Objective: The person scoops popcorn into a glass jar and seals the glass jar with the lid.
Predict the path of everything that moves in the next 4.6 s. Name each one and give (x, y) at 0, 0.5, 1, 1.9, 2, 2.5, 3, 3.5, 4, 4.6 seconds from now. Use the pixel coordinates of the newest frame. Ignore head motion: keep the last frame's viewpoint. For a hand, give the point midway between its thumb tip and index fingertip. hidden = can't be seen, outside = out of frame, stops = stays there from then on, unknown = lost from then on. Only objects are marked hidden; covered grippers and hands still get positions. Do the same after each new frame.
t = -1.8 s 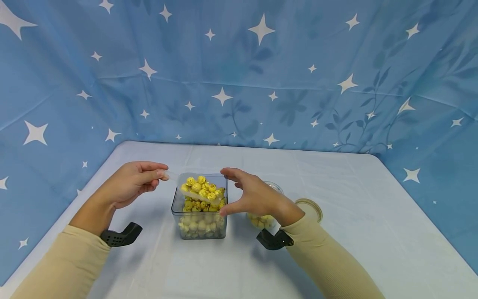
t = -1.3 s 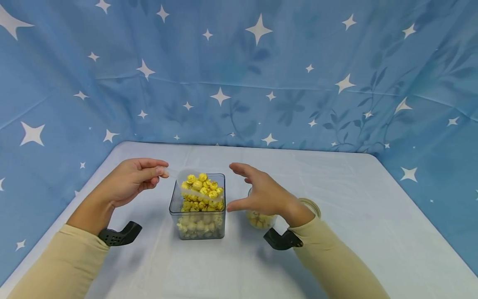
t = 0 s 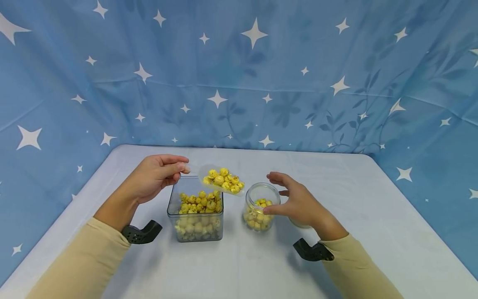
translucent plastic scoop: (214, 177) (228, 176) (236, 179) (241, 179) (241, 179) (240, 179) (236, 175) (222, 172) (195, 170) (183, 176)
left hand: (189, 163) (203, 162) (213, 165) (224, 163) (224, 163) (224, 163) (217, 159) (199, 155) (170, 153) (158, 157)
right hand: (268, 192) (267, 196) (267, 197) (268, 198) (268, 197) (268, 198) (268, 198) (267, 192) (248, 187) (219, 191)

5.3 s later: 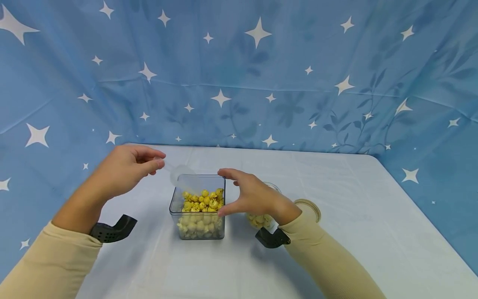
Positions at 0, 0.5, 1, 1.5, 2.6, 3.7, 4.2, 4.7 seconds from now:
translucent plastic scoop: (181, 176) (185, 183) (190, 189) (191, 190) (195, 192) (195, 190) (192, 185) (194, 178)
left hand: (168, 160) (178, 168) (186, 176) (185, 175) (185, 176) (176, 171) (171, 166) (170, 160)

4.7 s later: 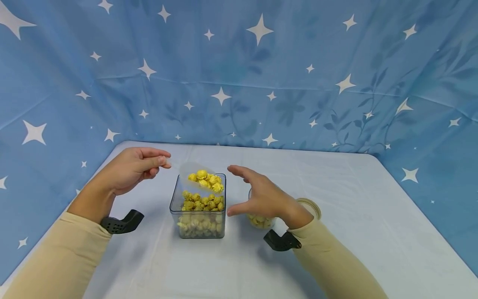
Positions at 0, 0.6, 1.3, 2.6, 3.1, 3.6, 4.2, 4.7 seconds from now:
translucent plastic scoop: (194, 176) (212, 175) (232, 174) (242, 176) (242, 175) (240, 176) (227, 176) (212, 173)
left hand: (170, 158) (187, 157) (209, 158) (225, 159) (225, 159) (219, 159) (205, 160) (186, 155)
right hand: (230, 189) (262, 187) (269, 194) (270, 195) unknown

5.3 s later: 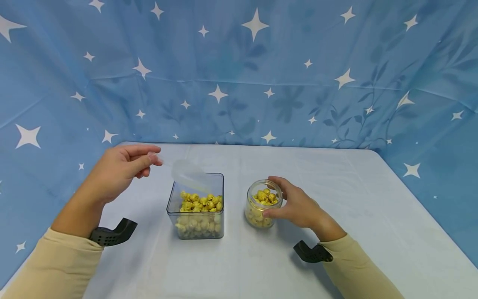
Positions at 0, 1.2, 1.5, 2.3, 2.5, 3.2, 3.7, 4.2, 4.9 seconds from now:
translucent plastic scoop: (186, 174) (185, 188) (184, 187) (189, 191) stops
round beige jar lid: hidden hidden hidden (304, 210) (304, 210) (304, 210) (304, 210) (299, 205) (299, 197)
left hand: (161, 154) (166, 167) (162, 162) (204, 157) (225, 164) (270, 190) stops

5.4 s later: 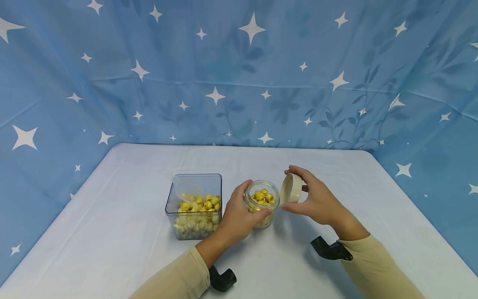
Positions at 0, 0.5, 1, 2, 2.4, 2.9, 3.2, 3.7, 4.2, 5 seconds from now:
round beige jar lid: (291, 190) (272, 187) (264, 190) stops
right hand: (289, 186) (272, 183) (261, 186) (259, 188) (276, 192) (268, 197) stops

